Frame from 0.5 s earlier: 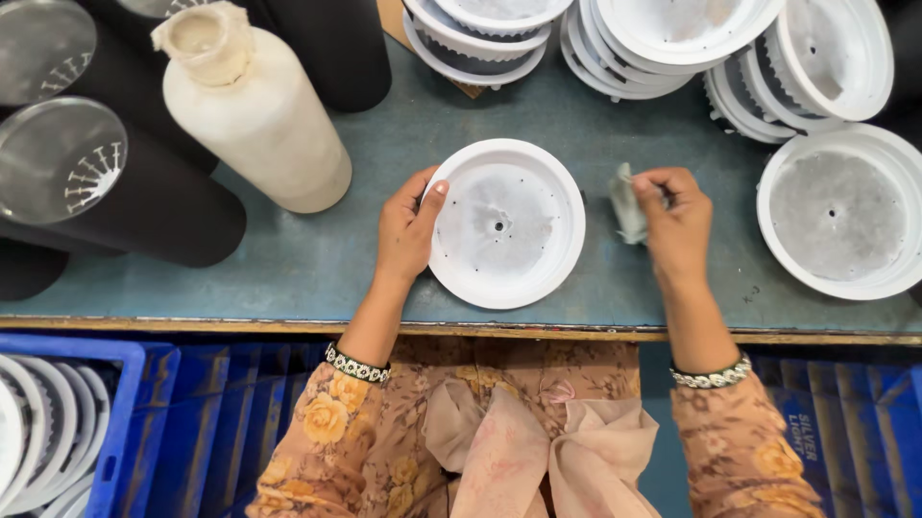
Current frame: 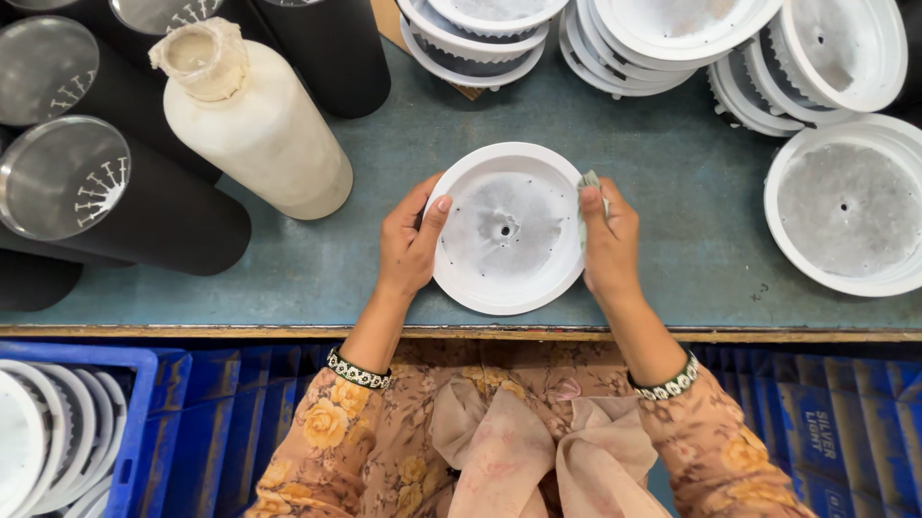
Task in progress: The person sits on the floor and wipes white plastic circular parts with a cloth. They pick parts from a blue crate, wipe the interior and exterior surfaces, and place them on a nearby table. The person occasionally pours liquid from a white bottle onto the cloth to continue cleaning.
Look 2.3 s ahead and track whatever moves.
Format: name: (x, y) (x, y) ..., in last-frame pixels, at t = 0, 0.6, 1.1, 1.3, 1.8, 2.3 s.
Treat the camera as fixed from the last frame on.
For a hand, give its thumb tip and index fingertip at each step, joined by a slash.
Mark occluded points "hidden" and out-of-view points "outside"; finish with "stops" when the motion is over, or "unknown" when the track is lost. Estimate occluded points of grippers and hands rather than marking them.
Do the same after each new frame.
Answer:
pale green cloth: (591, 199) (591, 215) (598, 201) (607, 226) (596, 224) (603, 264)
right hand: (585, 187)/(566, 191) (573, 174)/(564, 174) (610, 166)/(586, 184) (625, 184)/(597, 199) (589, 185)/(580, 188) (631, 210)/(602, 207)

